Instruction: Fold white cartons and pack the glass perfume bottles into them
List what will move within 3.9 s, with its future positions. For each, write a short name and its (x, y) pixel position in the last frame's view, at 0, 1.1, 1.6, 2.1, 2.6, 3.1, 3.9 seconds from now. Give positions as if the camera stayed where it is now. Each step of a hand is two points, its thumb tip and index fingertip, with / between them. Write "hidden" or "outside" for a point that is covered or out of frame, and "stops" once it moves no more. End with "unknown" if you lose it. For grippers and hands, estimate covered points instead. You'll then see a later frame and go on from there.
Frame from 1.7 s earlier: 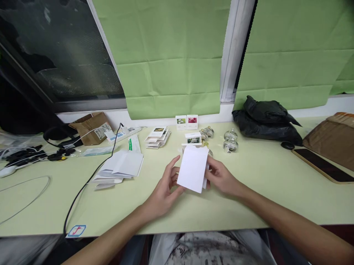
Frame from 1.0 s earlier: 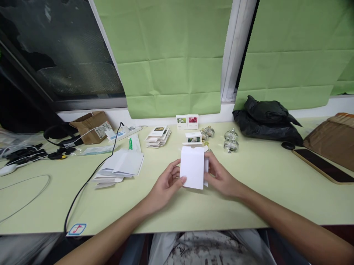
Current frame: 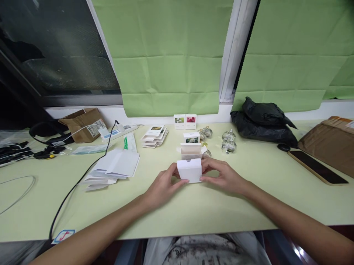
white cardboard insert: (190, 170) (195, 165) (197, 137) (194, 139) (194, 140) (193, 144) (192, 152)
white carton with red flower picture: (191, 151) (191, 151) (190, 162) stops
left hand: (188, 180)/(185, 170) (179, 170)/(182, 157) (180, 155)/(185, 153) (183, 156)/(178, 149) (183, 158)/(179, 147) (183, 160)/(181, 140) (184, 162)/(185, 153)
right hand: (202, 179)/(201, 175) (203, 177)/(201, 169) (201, 152)/(203, 144) (200, 150)/(205, 137) (201, 151)/(204, 134) (202, 150)/(199, 139) (204, 157)/(201, 152)

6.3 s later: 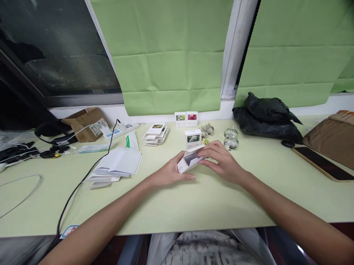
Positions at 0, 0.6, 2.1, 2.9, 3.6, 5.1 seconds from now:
white carton with red flower picture: (189, 163) (191, 164) (190, 164) (191, 163) (196, 166) (197, 165)
glass perfume bottle with gold top: (209, 153) (209, 153) hidden (208, 144) (198, 149) (197, 152)
left hand: (196, 180)/(197, 153) (188, 168)/(179, 148) (180, 163)/(183, 160) (181, 165)/(185, 161) (187, 166)/(192, 161) (187, 165)/(190, 157)
right hand: (201, 163)/(196, 158) (204, 158)/(201, 150) (208, 156)/(203, 153) (211, 144)/(214, 141) (205, 148)/(205, 143) (205, 149)/(196, 147)

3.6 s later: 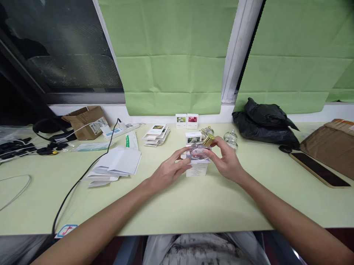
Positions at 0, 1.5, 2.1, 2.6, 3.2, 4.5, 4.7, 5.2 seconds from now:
glass perfume bottle with gold top: (199, 151) (198, 154) (198, 156) (198, 158) (202, 161) hidden hidden hidden
left hand: (187, 168)/(193, 163) (187, 166)/(190, 159) (189, 167)/(189, 158) (188, 167)/(190, 159) (187, 171)/(191, 165) (188, 169)/(191, 159) stops
right hand: (206, 151)/(205, 145) (205, 151)/(197, 149) (204, 155)/(193, 151) (202, 167)/(195, 157) (205, 169)/(201, 160) (207, 162)/(205, 160) stops

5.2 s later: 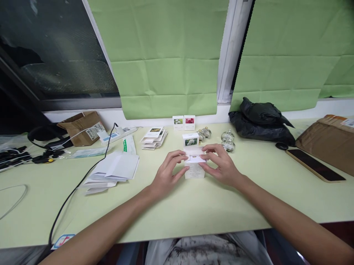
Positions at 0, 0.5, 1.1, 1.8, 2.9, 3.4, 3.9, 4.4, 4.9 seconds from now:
right hand: (202, 163)/(201, 160) (203, 161)/(209, 154) (206, 158)/(201, 153) (204, 159)/(198, 159) (201, 163)/(201, 154) (195, 170)/(196, 153) (194, 170)/(195, 154) (192, 172)/(191, 158) (192, 171)/(191, 158)

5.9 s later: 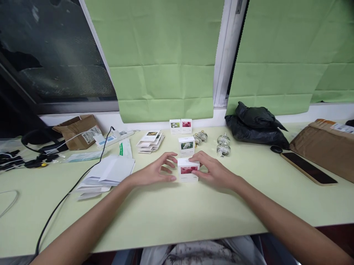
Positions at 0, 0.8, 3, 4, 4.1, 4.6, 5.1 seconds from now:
white carton with red flower picture: (189, 170) (192, 169) (186, 128) stops
white carton with dark green flower picture: (186, 146) (180, 145) hidden (174, 127) stops
left hand: (177, 176)/(179, 156) (181, 144)/(180, 138) unknown
right hand: (195, 172)/(189, 163) (197, 173)/(191, 163) (188, 128)/(187, 121) (186, 128)/(186, 126) (187, 143)/(187, 141) (198, 169)/(201, 173) (198, 170)/(201, 173)

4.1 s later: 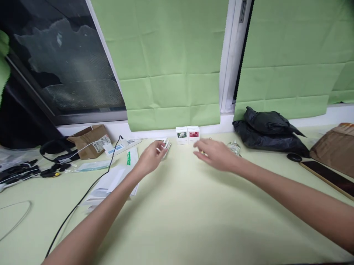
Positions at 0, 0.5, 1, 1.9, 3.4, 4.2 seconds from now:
flat white carton with yellow picture: (158, 144) (158, 144) (158, 144) (157, 144) (188, 170) (193, 176)
left hand: (168, 149)/(167, 148) (184, 178)/(181, 184) (185, 179)/(178, 184) (162, 140)/(154, 136) (187, 166)/(186, 164) (189, 188)/(192, 172)
right hand: (196, 152)/(196, 150) (208, 179)/(211, 184) (208, 180)/(212, 184) (208, 180)/(212, 184) (198, 184)/(194, 163) (204, 187)/(197, 169)

